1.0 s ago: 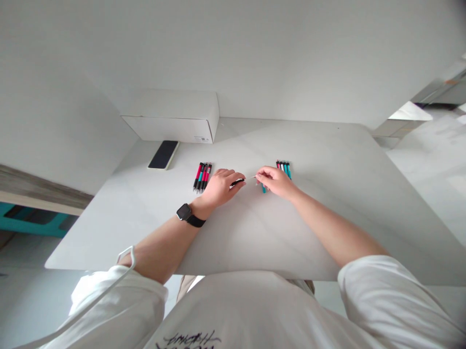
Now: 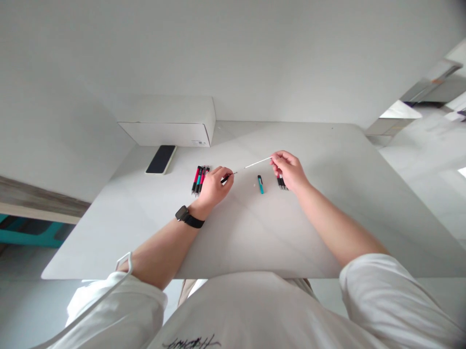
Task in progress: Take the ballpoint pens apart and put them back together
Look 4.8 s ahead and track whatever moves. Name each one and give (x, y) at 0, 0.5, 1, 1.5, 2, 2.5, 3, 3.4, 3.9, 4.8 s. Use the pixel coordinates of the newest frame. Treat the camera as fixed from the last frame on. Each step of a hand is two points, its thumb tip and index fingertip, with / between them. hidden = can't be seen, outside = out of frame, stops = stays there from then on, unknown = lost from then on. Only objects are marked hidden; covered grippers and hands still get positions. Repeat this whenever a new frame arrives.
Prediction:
black pen grip section: (226, 177) (226, 178) (226, 179) (229, 179) (229, 176) (232, 182) (238, 173) (236, 170) (235, 171) (245, 161)
thin white ink refill: (258, 162) (251, 181) (246, 185) stops
silver pen tip cone: (222, 181) (222, 183) (222, 183) (224, 183) (224, 180) hidden hidden hidden hidden (223, 172)
small metal spring: (235, 174) (235, 173) (236, 174) (238, 174) (246, 183) stops
left hand: (232, 176)/(233, 178) (232, 176)/(233, 178) (233, 177)/(234, 178) (234, 177)/(235, 177) (235, 177)/(236, 174) (238, 184)/(237, 173) (231, 174)/(232, 175) (227, 171)/(229, 174) (227, 171)/(229, 173) (225, 173)/(226, 172)
right hand: (273, 156)/(272, 160) (250, 169)/(253, 173) (250, 168)/(252, 170) (241, 172)/(240, 173) (247, 180)/(245, 182) (238, 179)/(239, 183) (243, 171)/(244, 177) (240, 174)/(241, 170) (241, 169)/(242, 174) (248, 163)/(246, 161)

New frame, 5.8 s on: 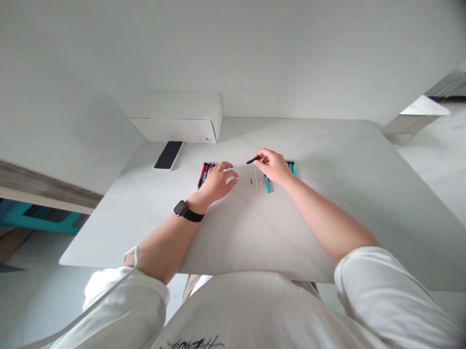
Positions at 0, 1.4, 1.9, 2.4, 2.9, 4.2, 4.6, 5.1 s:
black pen grip section: (253, 161) (243, 181) (242, 179) (242, 179) (242, 179) (252, 176) stops
left hand: (235, 180)/(238, 177) (243, 178)/(243, 184) (253, 206)/(249, 213) (238, 176)/(239, 172) (234, 175)/(236, 175) (244, 175)/(244, 175) stops
right hand: (256, 163)/(254, 160) (261, 183)/(256, 182) (260, 213)/(258, 213) (262, 208)/(259, 209) (248, 174)/(241, 177) (257, 178)/(255, 177) stops

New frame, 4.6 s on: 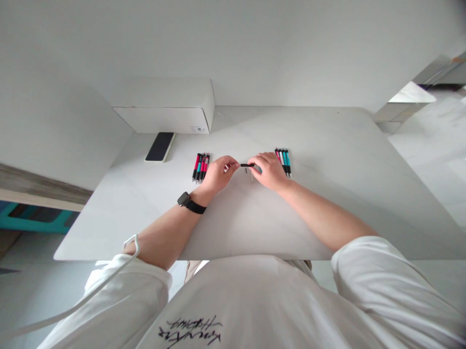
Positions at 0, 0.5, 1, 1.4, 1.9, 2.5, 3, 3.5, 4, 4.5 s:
black pen grip section: (245, 165) (245, 166) (244, 163) (245, 163) (245, 163) (236, 161) (238, 162) (240, 164) (238, 161) (237, 160)

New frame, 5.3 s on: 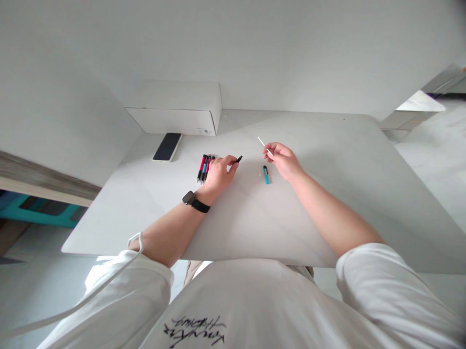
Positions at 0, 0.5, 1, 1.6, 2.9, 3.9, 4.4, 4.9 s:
teal pen barrel: (266, 174) (266, 174) (266, 174) (266, 174) (255, 169) (248, 158) (251, 161) (252, 160)
black pen grip section: (237, 160) (241, 164) (242, 166) (245, 167) (241, 174) stops
thin white ink refill: (265, 146) (265, 153) (260, 155) (257, 162) hidden (254, 175) stops
left hand: (237, 165)/(238, 164) (239, 167)/(240, 165) (241, 169)/(241, 167) (244, 170)/(245, 168) (246, 175)/(248, 172) (241, 167)/(243, 164) stops
right hand: (267, 153)/(266, 150) (268, 151)/(266, 149) (266, 152)/(264, 151) (253, 165)/(254, 165) (252, 172)/(248, 166) (261, 162)/(258, 162) (261, 158)/(261, 158) (258, 163)/(256, 155)

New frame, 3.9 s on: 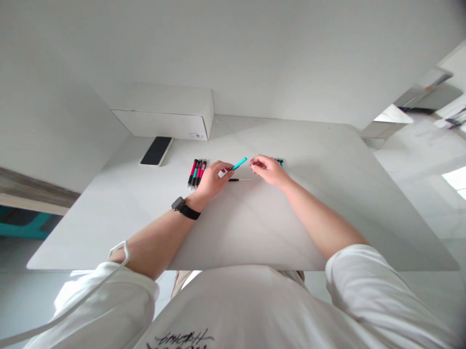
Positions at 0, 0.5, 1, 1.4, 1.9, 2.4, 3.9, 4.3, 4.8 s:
teal pen barrel: (239, 164) (242, 167) (243, 166) (245, 169) (261, 157) (266, 151) (247, 172) stops
black pen grip section: (234, 180) (234, 180) (234, 180) (234, 180) (233, 180) (232, 169) (237, 172) stops
thin white ink refill: (245, 180) (245, 180) (245, 180) (245, 180) (245, 180) (242, 167) hidden hidden hidden
right hand: (252, 168)/(249, 167) (252, 163)/(252, 164) (249, 168)/(248, 160) (246, 171)/(246, 168) (264, 154)/(266, 155) (265, 153)/(265, 152) (249, 173)/(247, 172) stops

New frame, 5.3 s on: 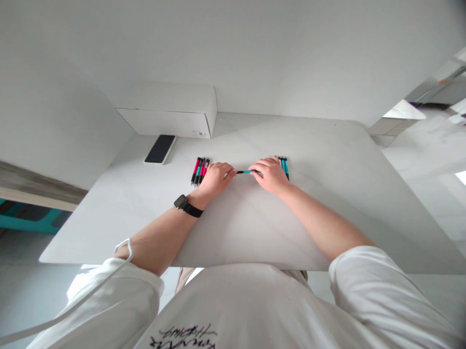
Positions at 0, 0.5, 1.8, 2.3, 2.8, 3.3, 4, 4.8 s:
teal pen barrel: (249, 172) (249, 173) (248, 173) (248, 174) (246, 155) (255, 163) (261, 160) (294, 143)
black pen grip section: (240, 172) (240, 173) (239, 173) (238, 173) (232, 165) (249, 177) (258, 174) (290, 154)
right hand: (252, 173)/(249, 172) (251, 174)/(249, 174) (250, 174)/(249, 174) (250, 175)/(249, 175) (254, 164)/(257, 155) (256, 161)/(257, 156) (264, 156)/(266, 145) (294, 143)/(299, 130)

